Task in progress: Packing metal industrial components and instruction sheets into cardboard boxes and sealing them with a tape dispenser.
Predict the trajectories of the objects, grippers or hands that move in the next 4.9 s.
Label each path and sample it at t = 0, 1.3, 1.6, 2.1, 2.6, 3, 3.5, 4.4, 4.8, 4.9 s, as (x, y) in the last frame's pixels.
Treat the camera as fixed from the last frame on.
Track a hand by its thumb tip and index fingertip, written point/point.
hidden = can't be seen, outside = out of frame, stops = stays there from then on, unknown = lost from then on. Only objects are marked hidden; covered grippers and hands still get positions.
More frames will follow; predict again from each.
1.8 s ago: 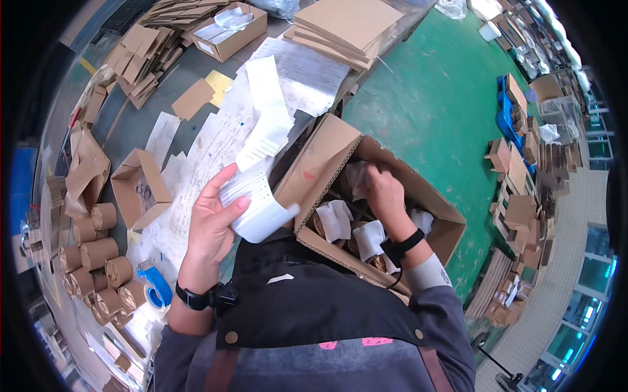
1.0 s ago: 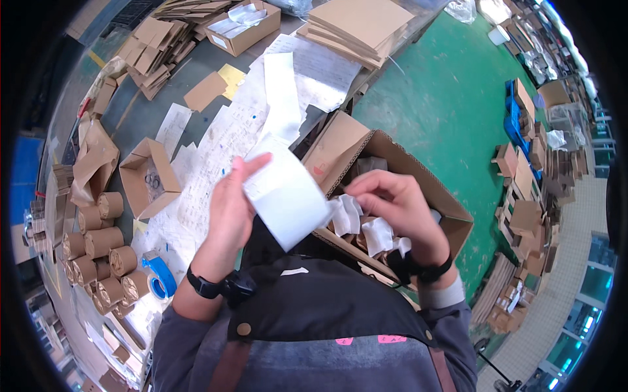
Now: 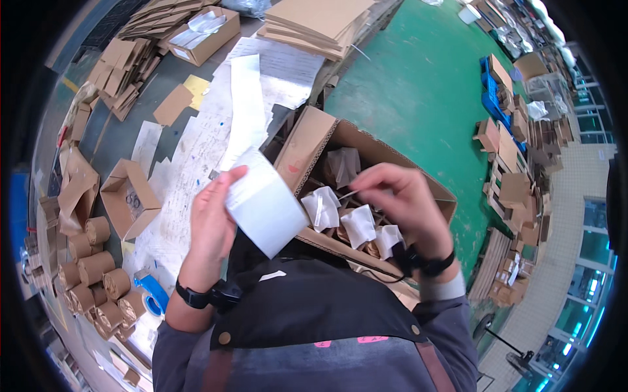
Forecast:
long white label strip: (245, 152) (244, 148) (242, 139) (259, 154) (234, 142) (243, 140) (243, 147) (252, 143) (232, 121) (229, 102)
narrow white label: (347, 195) hidden hidden hidden (360, 227) (360, 227) (360, 227) (360, 227) hidden hidden
narrow white label: hidden hidden hidden (299, 211) (409, 215) (412, 208) hidden hidden hidden hidden
left hand: (228, 177)/(247, 171) (239, 174)/(251, 165) (242, 182)/(235, 153) (298, 215)/(305, 196) (243, 177)/(252, 162) (245, 183)/(242, 153) (258, 190)/(257, 156) (206, 153)/(231, 141) (175, 114)/(192, 101) (170, 74)/(182, 63)
right hand: (363, 199)/(359, 192) (376, 203)/(370, 196) (363, 224)/(361, 202) (336, 225)/(327, 206) (412, 209)/(409, 203) (416, 208)/(415, 193) (412, 215)/(415, 197) (404, 233)/(402, 228) (390, 239)/(396, 227) (391, 253)/(396, 242)

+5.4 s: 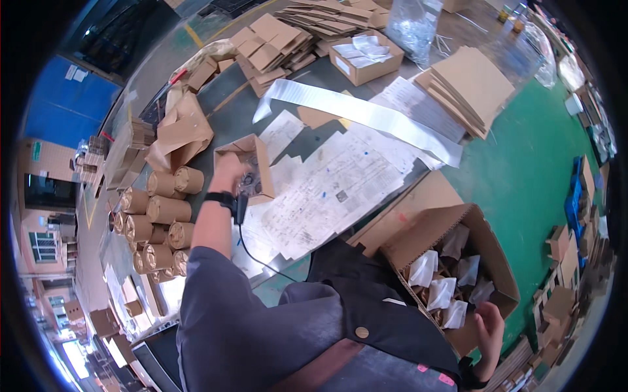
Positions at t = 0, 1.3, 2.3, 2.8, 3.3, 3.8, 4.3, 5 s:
clear bag of black rings: hidden (377, 209) (470, 270) stops
clear bag of black rings: hidden (389, 213) (462, 271) (482, 288) stops
clear bag of black rings: (249, 179) (378, 209) (444, 258) (442, 268) (447, 285) (431, 296) (440, 292) (440, 292)
clear bag of black rings: hidden hidden hidden hidden hidden hidden (249, 179) (308, 198)
left hand: (251, 161)/(244, 160) (401, 232)/(401, 225) (449, 266)/(444, 269) (463, 279)/(455, 281) (466, 289)/(466, 276) (465, 284)/(470, 269) (254, 168)/(248, 166) (297, 184)/(300, 180)
right hand: (475, 315)/(481, 304) (462, 260)/(458, 257) (477, 272)/(482, 269) (486, 286)/(490, 289) (472, 294)/(466, 293) (447, 297)/(442, 293) (454, 293)/(464, 283) (438, 274)/(438, 259)

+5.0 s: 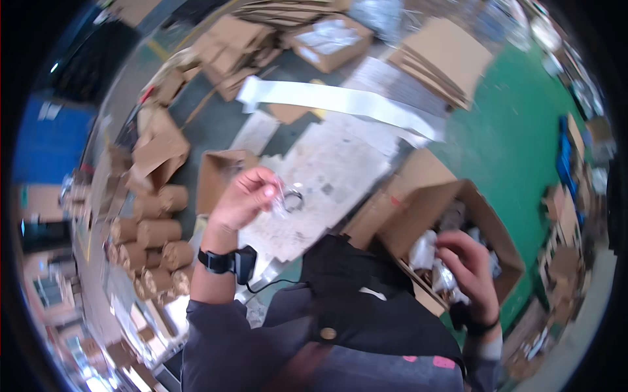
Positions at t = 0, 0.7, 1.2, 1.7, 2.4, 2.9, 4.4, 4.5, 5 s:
cardboard box of wrapped parts: (451, 250) (451, 250) (451, 250) (451, 250) (451, 250) (451, 250) (453, 245) (451, 247) (439, 242)
flat cardboard sheet: (447, 54) (447, 54) (448, 46) (554, 203) (483, 269) (453, 270) hidden hidden hidden
clear bag of black rings: (289, 200) (419, 243) (429, 247) (429, 247) hidden hidden hidden hidden hidden
left hand: (275, 188)/(277, 183) (409, 122)/(410, 116) (439, 95)/(449, 69) (515, 145)/(537, 154) (467, 255)/(489, 240) (415, 259)/(426, 253) (436, 270)/(447, 247) (451, 242)/(460, 221) (428, 221)/(418, 193)
right hand: (439, 256)/(436, 241) (428, 247)/(433, 239) (487, 303)/(494, 289) (549, 291)/(573, 268) (457, 303)/(472, 276) (461, 289)/(463, 265) (458, 250)/(471, 227) (459, 257)/(469, 232) (452, 259)/(472, 236)

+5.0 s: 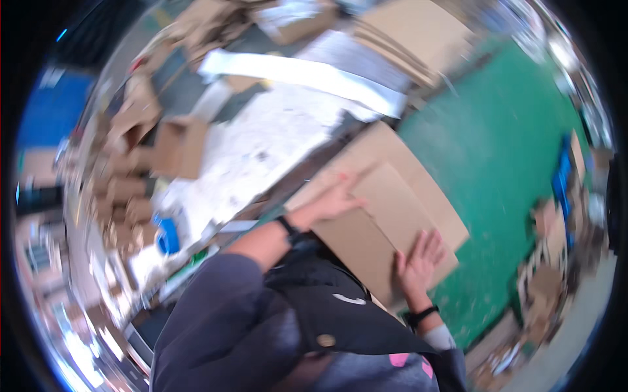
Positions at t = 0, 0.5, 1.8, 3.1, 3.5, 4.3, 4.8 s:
blue tape dispenser: (165, 235) (165, 235) (418, 274) (364, 207) (367, 209) (439, 309) (416, 290)
left hand: (367, 203)/(365, 173) (363, 187)/(369, 168) (374, 193)/(369, 170) (353, 180)/(349, 182) (376, 168)/(393, 167) (424, 234)/(435, 211) (403, 299)/(407, 291)
right hand: (399, 253)/(426, 232) (196, 245)/(192, 228) (427, 296)/(445, 269) (364, 233)/(397, 207) (369, 236)/(403, 211) (448, 310)/(441, 315) (417, 291)/(415, 292)

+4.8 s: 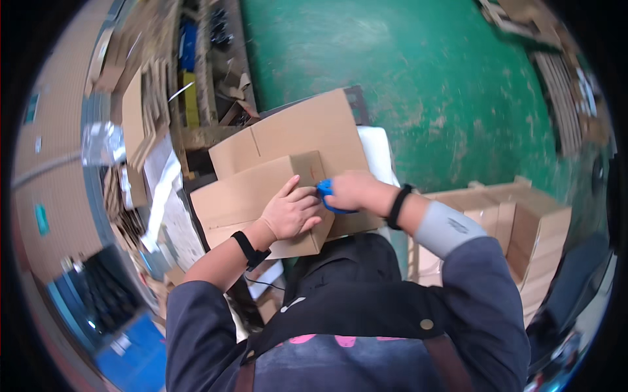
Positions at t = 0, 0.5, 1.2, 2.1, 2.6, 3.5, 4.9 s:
cardboard box of wrapped parts: (260, 206) (251, 192) (249, 207) (275, 202) (291, 220) (453, 277) (495, 243)
blue tape dispenser: (332, 195) (387, 170) (178, 218) hidden hidden hidden hidden
left hand: (317, 222)/(321, 209) (323, 220)/(312, 196) (183, 243)/(176, 237) (243, 184)/(256, 191) (239, 172)/(254, 182) (500, 226)/(490, 238) (518, 195)/(509, 198)
right hand: (328, 197)/(342, 194) (367, 184)/(377, 184) (295, 172)/(305, 154) (336, 181)/(333, 177) (358, 220)/(360, 222) (452, 302)/(445, 291) (466, 290)/(473, 278)

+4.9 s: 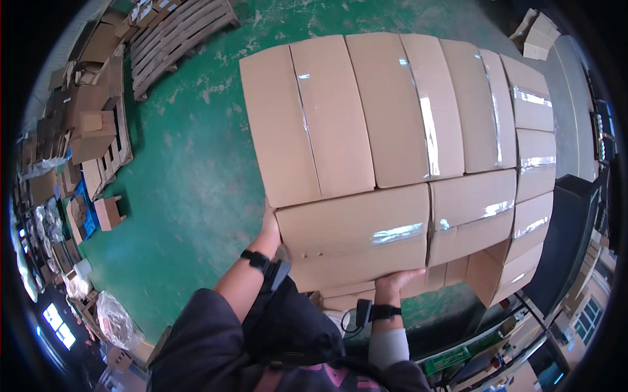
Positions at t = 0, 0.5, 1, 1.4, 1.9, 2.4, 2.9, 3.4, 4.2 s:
cardboard box of wrapped parts: (353, 237) (351, 222) (351, 222) (351, 222) hidden hidden hidden hidden hidden
folding carton with red symbols: (262, 389) (262, 389) (262, 389) outside outside outside outside outside outside
left hand: (274, 194)/(288, 192) (286, 319)/(285, 315) (337, 389)/(336, 391) (330, 389)/outside outside outside outside outside outside
right hand: (424, 273)/(416, 244) (404, 282)/(404, 274) (377, 283)/(377, 276) (295, 353)/(293, 338) (261, 386)/(264, 374) outside outside outside outside

